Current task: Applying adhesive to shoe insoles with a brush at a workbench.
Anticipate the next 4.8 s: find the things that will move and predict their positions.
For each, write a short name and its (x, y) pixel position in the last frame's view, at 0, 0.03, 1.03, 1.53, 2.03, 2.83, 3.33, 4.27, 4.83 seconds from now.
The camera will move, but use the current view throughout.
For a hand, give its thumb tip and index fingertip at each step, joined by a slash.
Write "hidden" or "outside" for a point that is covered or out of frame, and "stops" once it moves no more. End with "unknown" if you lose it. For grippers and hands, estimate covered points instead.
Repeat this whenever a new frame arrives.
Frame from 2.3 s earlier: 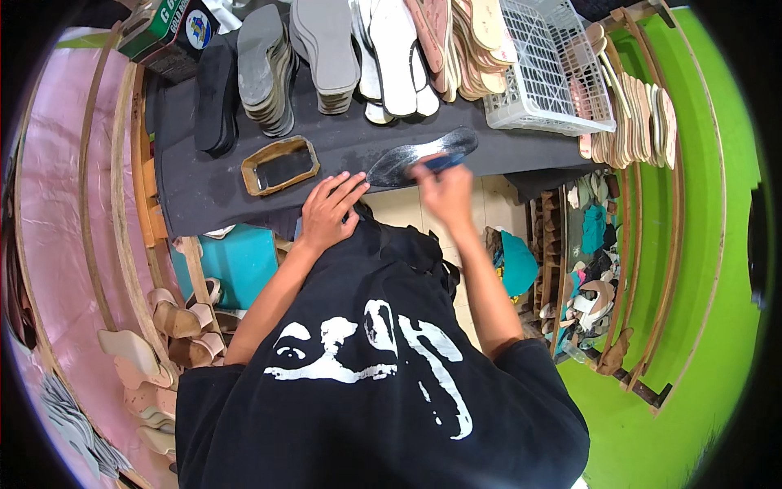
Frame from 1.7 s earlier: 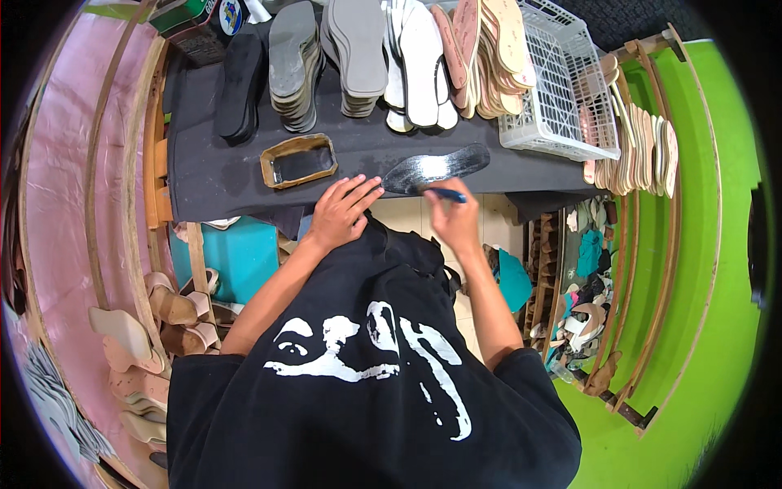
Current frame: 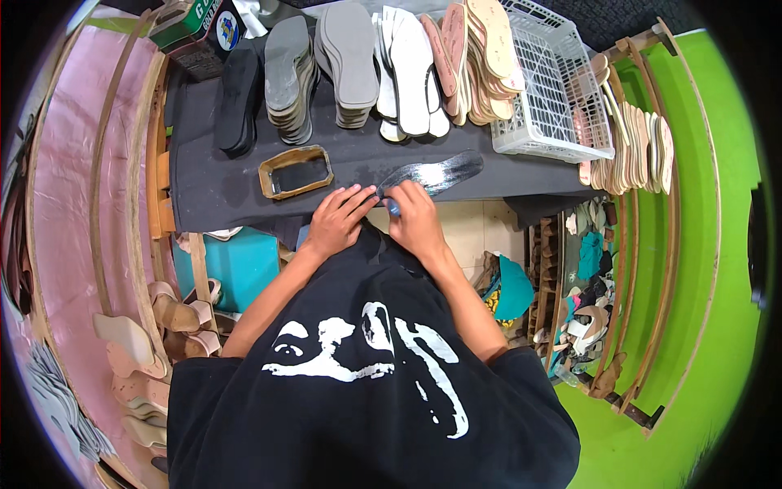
blue-handled brush: (392, 205) (398, 199) (353, 152) (323, 151) (330, 150) stops
black insole: (433, 175) (432, 174) (422, 169) (422, 169) (422, 169) (428, 177) (436, 175) (527, 117) (529, 49)
left hand: (354, 220)/(376, 198) (354, 220)/(376, 197) (288, 198)/(285, 185) (300, 193)/(286, 155) (316, 200)/(306, 169) (399, 213)/(389, 170) (399, 212)/(386, 175) (465, 89)/(443, 61) (514, 6)/outside
right hand: (403, 203)/(398, 189) (401, 203)/(398, 191) (337, 164)/(342, 160) (319, 159)/(329, 144) (368, 170)/(371, 147) (469, 182)/(464, 152) (478, 171)/(473, 147) (578, 159)/(564, 145) (550, 113)/(535, 102)

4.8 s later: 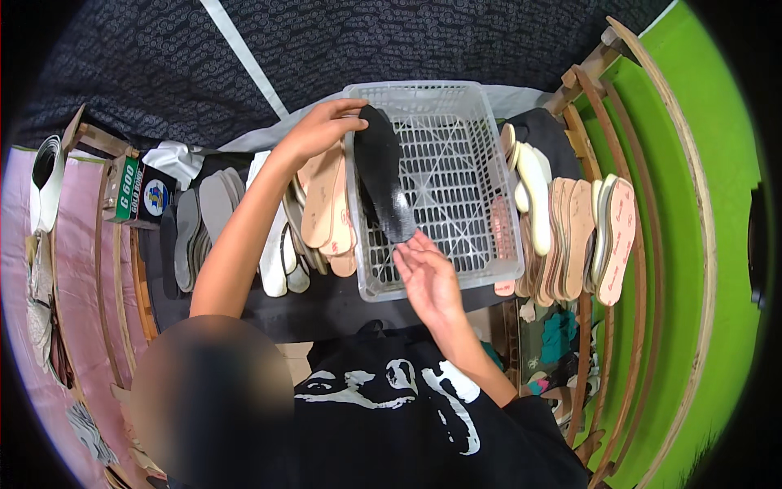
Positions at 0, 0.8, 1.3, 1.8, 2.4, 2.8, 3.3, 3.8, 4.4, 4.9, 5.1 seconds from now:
black insole: (384, 174) (379, 164) (371, 157) stops
black insole: (169, 251) (169, 251) (169, 251) (169, 251) (169, 251) (169, 251) (169, 251) (169, 257) (166, 258) (159, 287) (168, 307)
left hand: (362, 118)/(362, 100) (365, 117)/(371, 114) (349, 118)/(358, 100) (293, 299)/(294, 288) (326, 336)/(312, 310) (239, 339)/(231, 331) (196, 290)/(172, 274) (194, 292)/(171, 269) (172, 282)/(178, 269) (151, 274)/(175, 260) (153, 276)/(172, 264)
right hand: (414, 250)/(412, 229) (376, 223)/(389, 213) (386, 235)/(388, 214) (328, 300)/(318, 289) (344, 336)/(328, 316) (306, 345)/(296, 327) (195, 324)/(183, 300) (188, 299)/(192, 268) (184, 287)/(196, 267) (184, 310)/(191, 284) (199, 335)/(202, 307)

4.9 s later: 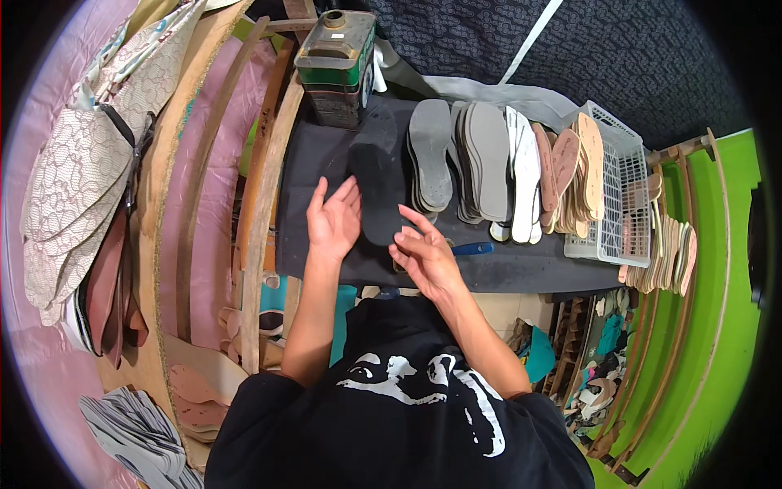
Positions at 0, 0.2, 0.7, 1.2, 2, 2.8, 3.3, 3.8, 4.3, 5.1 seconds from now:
blue-handled brush: (468, 249) (468, 249) (468, 249) (468, 249) (464, 251) (462, 256) (519, 270) (532, 275) (501, 295) (532, 284)
black insole: (376, 196) (398, 225) (500, 272) (507, 272) (516, 278) (516, 278) (516, 278) (505, 276) stops
left hand: (323, 177)/(363, 171) (316, 182)/(353, 175) (392, 259)/(411, 260) (433, 273)/(434, 267) (417, 274)/(401, 228) (417, 272)/(405, 235) (421, 268)/(410, 234) (466, 290)/(477, 262) (461, 287)/(470, 267) (460, 284)/(459, 278)
right hand: (399, 236)/(401, 207) (436, 270)/(429, 238) (543, 277)/(533, 266) (531, 271)/(531, 255) (446, 250)/(447, 233) (447, 249)/(450, 245) (514, 257)/(510, 258) (512, 266)/(516, 267) (491, 281)/(495, 279) (509, 276)/(511, 278)

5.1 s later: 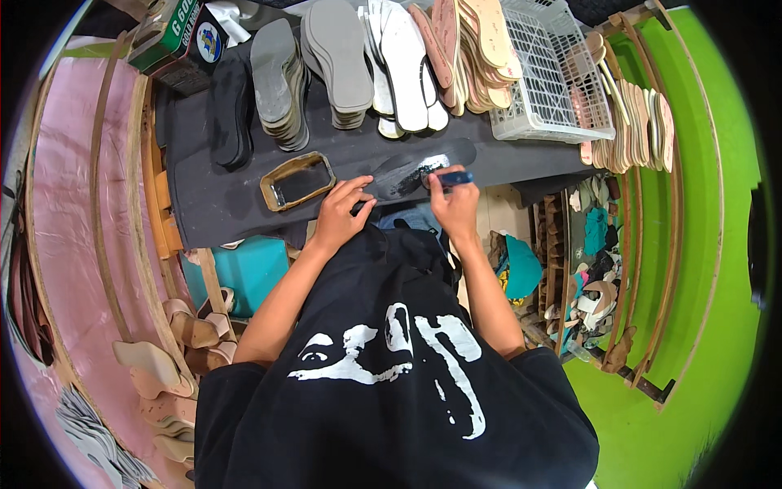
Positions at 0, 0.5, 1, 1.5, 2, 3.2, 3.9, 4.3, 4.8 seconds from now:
blue-handled brush: (450, 178) (424, 186) (386, 194) (390, 184) (383, 177) (389, 160) (403, 191) (425, 196) (419, 180)
left hand: (372, 203)/(368, 197) (358, 220)/(361, 207) (353, 216)/(355, 197) (354, 216)/(356, 198) (354, 216)/(356, 191) (355, 216)/(356, 195) (352, 218)/(362, 190) (352, 217)/(361, 192) (356, 223)/(365, 202)
right hand: (427, 178)/(430, 181) (402, 188)/(407, 189) (374, 195)/(379, 193) (369, 189)/(373, 187) (368, 183)/(372, 180) (368, 170)/(372, 169) (379, 192)/(381, 188) (402, 196)/(405, 194) (396, 180)/(402, 180)

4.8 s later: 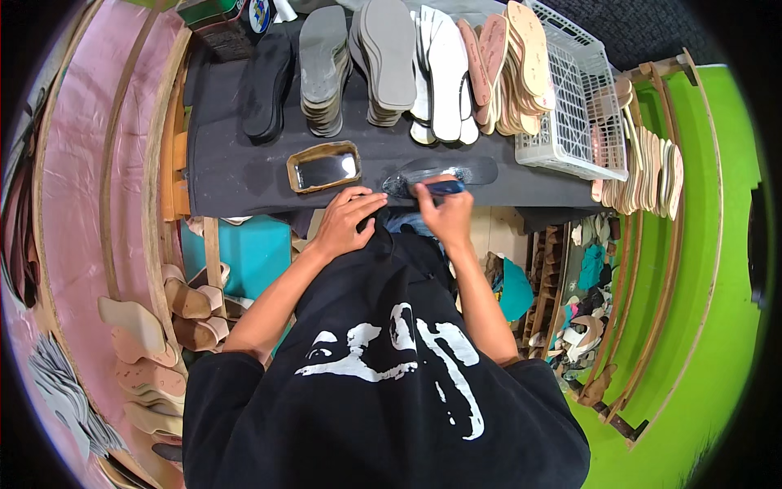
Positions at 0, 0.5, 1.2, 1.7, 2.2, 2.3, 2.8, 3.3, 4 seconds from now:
blue-handled brush: (437, 188) (417, 172) (424, 150) (390, 200) (427, 159) (441, 153) (479, 163) (499, 165) (489, 154)
black insole: (440, 174) (454, 172) (461, 173) (443, 174) (458, 172) (429, 174) stops
left hand: (370, 220)/(384, 199) (369, 216)/(381, 188) (367, 210)/(376, 193) (368, 209)/(374, 194) (376, 210)/(388, 191) (383, 207)/(393, 184) (395, 207)/(398, 180) stops
right hand: (419, 184)/(424, 185) (403, 173)/(409, 172) (402, 160)/(407, 158) (390, 193)/(393, 188) (417, 156)/(423, 156) (424, 152)/(431, 152) (461, 157)/(466, 160) (482, 160)/(485, 162) (475, 155)/(480, 154)

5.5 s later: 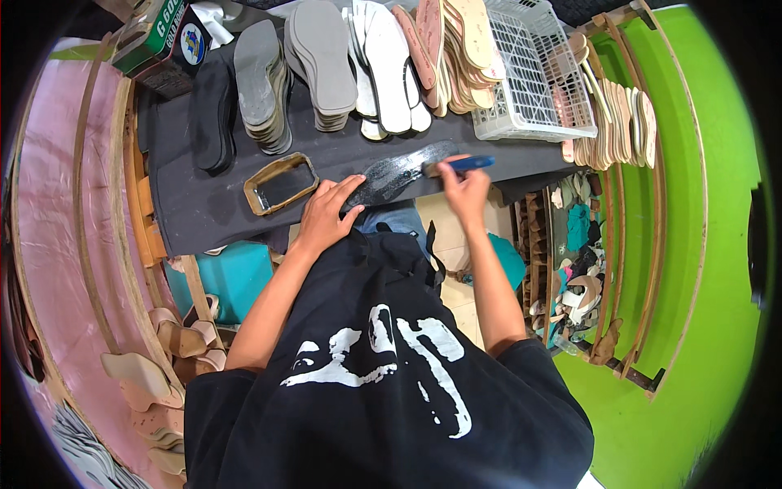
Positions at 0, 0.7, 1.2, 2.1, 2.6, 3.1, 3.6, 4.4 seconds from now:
blue-handled brush: (462, 165) (480, 147) (485, 151) (426, 167) (423, 187) (482, 155) (436, 166) (458, 137)
right hand: (441, 164)/(444, 165) (467, 144)/(470, 145) (466, 149)/(470, 150) (415, 160)/(420, 163) (411, 182)/(414, 181) (460, 149)/(463, 153) (416, 168)/(418, 168) (439, 138)/(444, 139)

